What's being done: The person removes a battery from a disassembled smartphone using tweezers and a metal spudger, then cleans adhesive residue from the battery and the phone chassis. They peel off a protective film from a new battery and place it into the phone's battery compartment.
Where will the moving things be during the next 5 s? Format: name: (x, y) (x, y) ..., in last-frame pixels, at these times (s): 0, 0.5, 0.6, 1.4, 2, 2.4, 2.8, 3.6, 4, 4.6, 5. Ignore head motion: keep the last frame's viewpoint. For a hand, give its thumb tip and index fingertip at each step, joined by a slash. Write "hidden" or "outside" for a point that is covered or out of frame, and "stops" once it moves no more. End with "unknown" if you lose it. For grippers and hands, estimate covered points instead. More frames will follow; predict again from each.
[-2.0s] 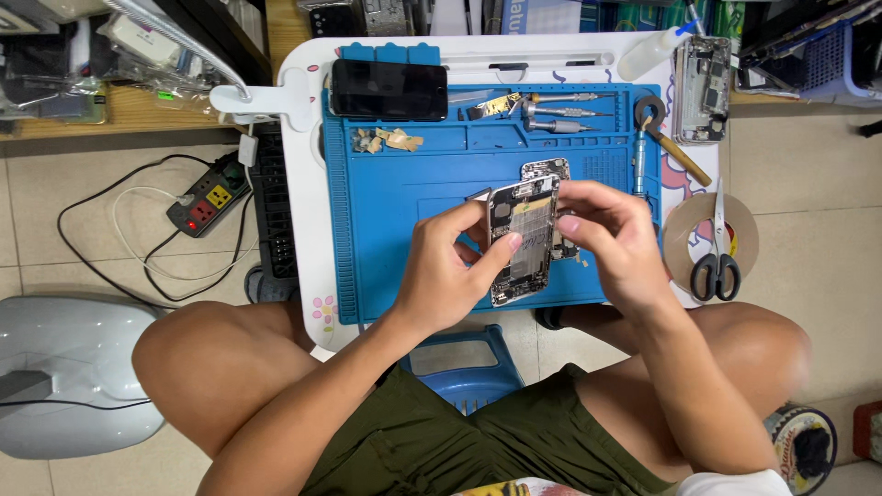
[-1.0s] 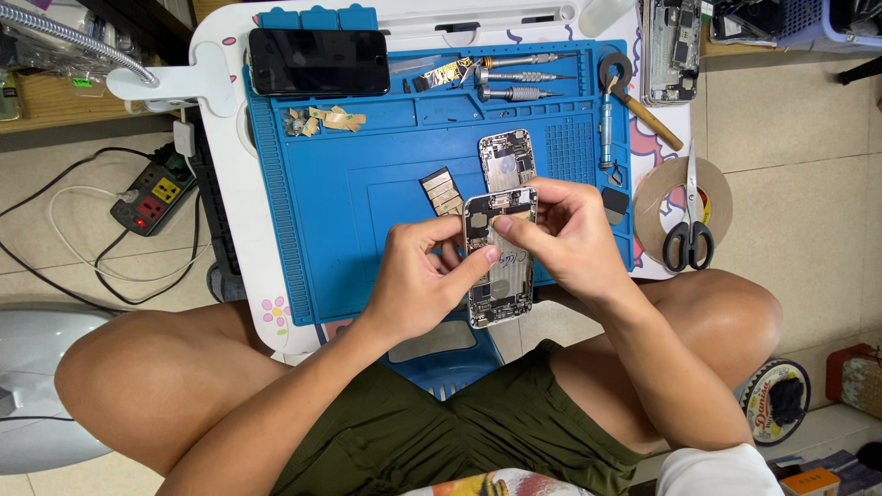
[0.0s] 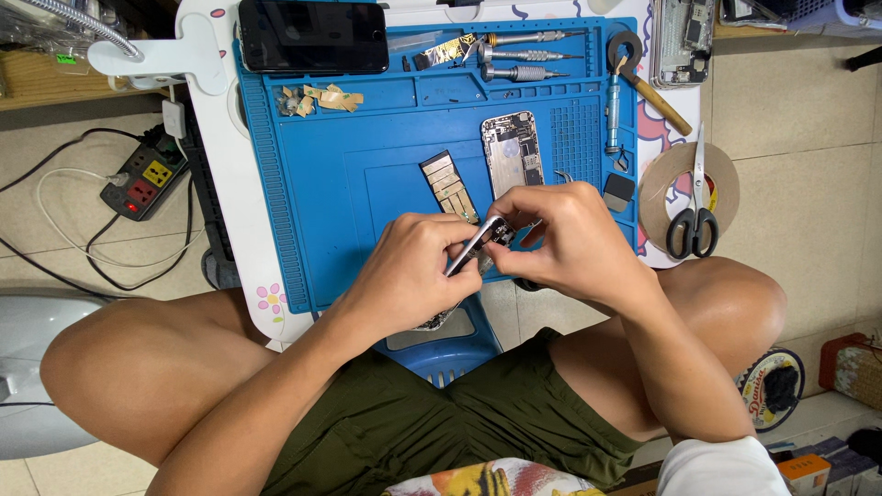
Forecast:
open phone chassis with blue handwriting: (463, 270) (462, 273) (462, 274) (464, 273) (466, 274) (466, 274) (466, 273) (469, 234) (478, 235) (479, 233) (485, 236)
left hand: (471, 256)/(459, 269) (469, 262)/(459, 276) (469, 263)/(459, 275) (472, 262)/(459, 271) (474, 264)/(456, 274) (474, 264)/(457, 274) (474, 265)/(457, 275) (467, 219)/(456, 233) (482, 225)/(468, 237) (482, 234)/(487, 203) (490, 234)/(489, 218)
right hand: (489, 244)/(494, 223) (480, 250)/(494, 232) (482, 249)/(494, 232) (484, 248)/(495, 228) (487, 247)/(497, 224) (486, 247)/(497, 228) (482, 246)/(497, 230) (502, 198)/(503, 198) (490, 200)/(489, 208) (496, 206)/(495, 214) (499, 206)/(500, 219)

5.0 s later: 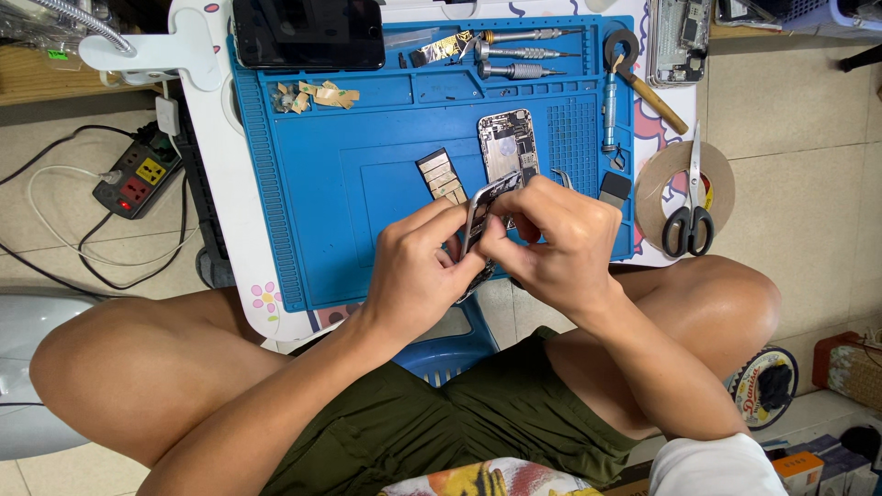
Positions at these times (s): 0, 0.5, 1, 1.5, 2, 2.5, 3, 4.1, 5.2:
open phone chassis with blue handwriting: (481, 234) (480, 229) (374, 156) (286, 221) (343, 257) (358, 235) (365, 226) (358, 224) (358, 224)
black phone battery: (442, 179) (442, 179) (442, 179) (442, 179) (442, 179) (442, 179) (442, 179) (474, 184) (499, 226)
tan tape backing strip: (493, 196) (498, 194) (523, 153) (329, 118) (316, 124) hidden hidden hidden hidden
left hand: (486, 233)/(486, 217) (480, 227)/(469, 219) (376, 139)/(373, 139) (280, 201)/(287, 165) (354, 244)/(371, 213) (378, 221)/(404, 197) (382, 208)/(405, 189) (478, 195)/(491, 164) (491, 230)/(506, 219)
right hand: (495, 204)/(496, 217) (505, 200)/(512, 212) (539, 164)/(537, 168) (353, 103)/(346, 106) (351, 120)/(334, 120) (336, 113)/(341, 121) (382, 92)/(380, 83) (492, 181)/(486, 192) (505, 225)/(510, 216)

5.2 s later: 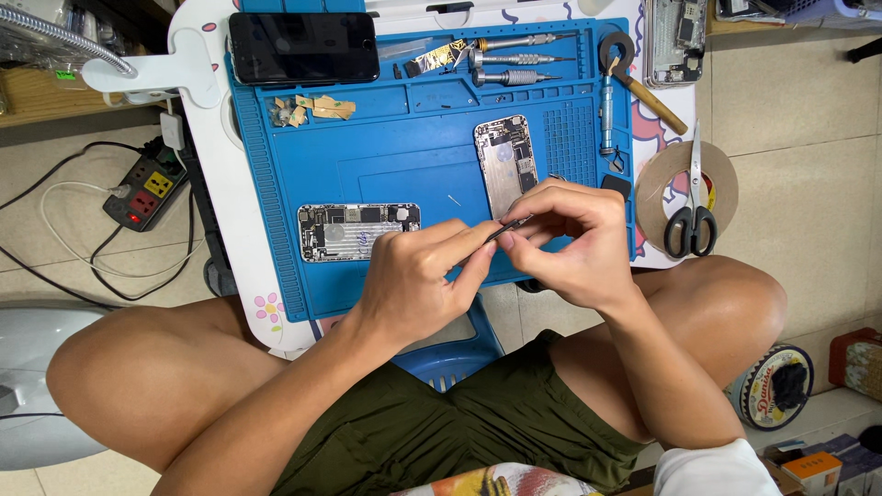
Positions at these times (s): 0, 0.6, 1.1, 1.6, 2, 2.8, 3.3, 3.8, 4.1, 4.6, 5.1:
black phone battery: (496, 234) (494, 237) (485, 231) (482, 215) (483, 212) (456, 210) (252, 119) (315, 138) (427, 187) (466, 216) (470, 219)
tan tape backing strip: hidden hidden hidden hidden hidden (484, 200) (377, 129) hidden hidden hidden hidden
tan tape backing strip: hidden hidden hidden hidden hidden hidden (285, 91) (349, 114) (451, 171) hidden hidden
tan tape backing strip: hidden hidden hidden hidden hidden hidden (284, 110) (343, 129) (441, 180) hidden hidden
tan tape backing strip: hidden hidden hidden hidden hidden hidden (266, 130) (335, 145) (430, 190) hidden hidden
left hand: (487, 239)/(501, 228) (491, 241)/(502, 230) (484, 234)/(496, 221) (469, 225)/(482, 202) (463, 224)/(479, 200) (453, 210)/(465, 190) (276, 108)/(321, 101) (343, 136)/(359, 102) (440, 184)/(459, 161) (469, 210)/(492, 197) (473, 215)/(493, 200)
right hand: (502, 233)/(506, 225) (508, 234)/(509, 228) (512, 215)/(512, 200) (487, 223)/(490, 219) (489, 224)/(490, 225) (496, 210)/(494, 212) (402, 143)/(390, 149) (408, 106)/(396, 115) (460, 169)/(445, 135) (481, 208)/(477, 185) (484, 215)/(477, 191)

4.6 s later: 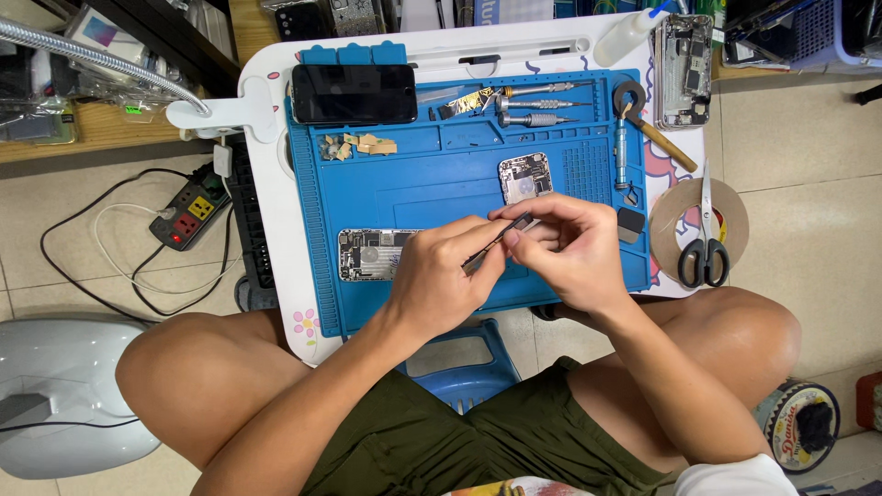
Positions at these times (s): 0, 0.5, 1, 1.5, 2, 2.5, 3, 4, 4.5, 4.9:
black phone battery: (496, 241) (498, 245) (486, 232) (476, 225) (355, 144) (362, 148) (476, 216) (506, 231) (488, 221) (496, 213)
tan tape backing strip: hidden hidden hidden (493, 214) (419, 163) hidden hidden hidden hidden hidden
tan tape backing strip: hidden hidden hidden hidden (359, 137) (364, 141) (484, 209) hidden hidden hidden
tan tape backing strip: hidden hidden hidden hidden (352, 150) (360, 154) (476, 216) hidden hidden hidden
left hand: (498, 236)/(519, 225) (500, 241)/(519, 228) (488, 229)/(507, 212) (478, 221)/(495, 202) (371, 151)/(352, 101) (373, 158)/(347, 112) (475, 226)/(488, 190) (487, 240)/(514, 218) (480, 230)/(499, 207) (476, 231)/(496, 210)
right hand: (507, 235)/(504, 215) (509, 242)/(503, 220) (511, 218)/(520, 218) (500, 216)/(497, 220) (431, 168)/(433, 174) (427, 135)/(437, 146) (499, 220)/(490, 192) (500, 236)/(508, 217) (518, 217)/(532, 202) (494, 231)/(496, 228)

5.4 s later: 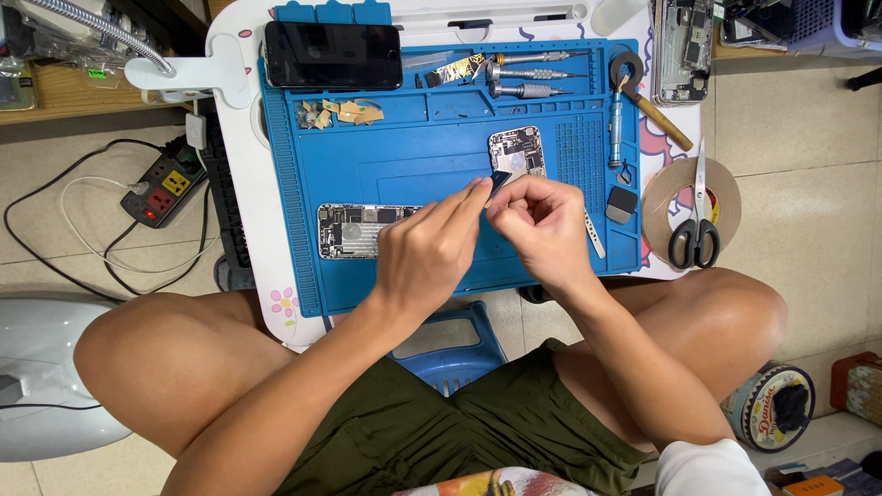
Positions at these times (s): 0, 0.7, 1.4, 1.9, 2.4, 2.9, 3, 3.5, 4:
black phone battery: (491, 189) (351, 102) (410, 130) (487, 197) (513, 205) (507, 204) (507, 204) (510, 200) (495, 185)
tan tape backing strip: hidden (359, 112) (410, 132) (489, 197) hidden hidden hidden hidden hidden
left hand: (467, 204)/(490, 180) (343, 97)/(347, 62) (410, 156)/(405, 97) (479, 211)/(497, 169) (479, 223)/(512, 195) (481, 225)/(511, 193) (480, 224)/(510, 192) (477, 220)/(511, 186) (471, 213)/(499, 176)
right hand: (491, 209)/(488, 209) (453, 143)/(446, 150) (475, 114)/(461, 107) (505, 203)/(510, 165) (498, 220)/(508, 197) (498, 221)/(507, 196) (497, 220)/(509, 195) (493, 217)/(506, 191) (511, 196)/(533, 162)

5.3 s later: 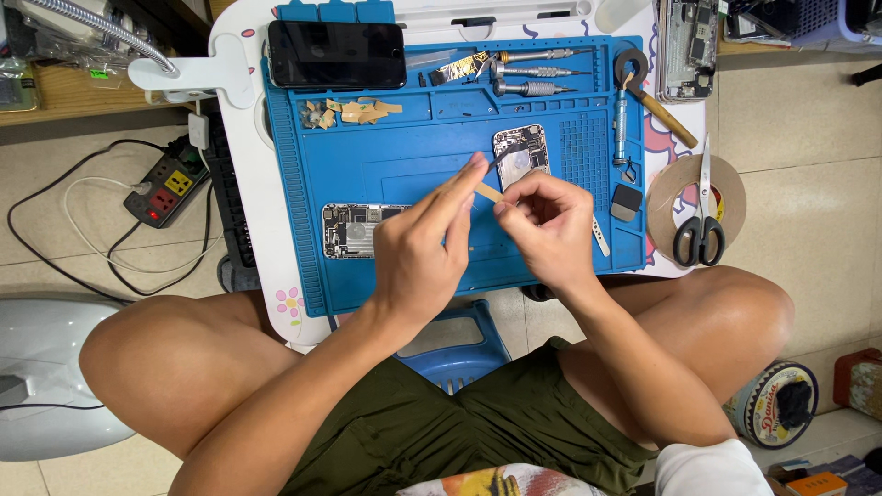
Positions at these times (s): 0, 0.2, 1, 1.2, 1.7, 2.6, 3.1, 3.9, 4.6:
black phone battery: (475, 176) (434, 143) (397, 116) (468, 165) (502, 202) (502, 218) stops
tan tape backing strip: (489, 193) (490, 170) (397, 134) (370, 124) stops
left hand: (461, 198)/(486, 164) (425, 162)/(432, 116) (390, 170)/(362, 112) (443, 203)/(442, 143) (480, 185)/(479, 161) (506, 225)/(511, 200) (508, 226)/(513, 203) stops
right hand: (496, 204)/(495, 206) (497, 186)/(496, 189) (453, 102)/(446, 106) (524, 137)/(503, 114) (522, 211)/(526, 197) (510, 214)/(519, 212) (512, 216)/(522, 216) (517, 219)/(524, 219) (521, 222)/(526, 220)

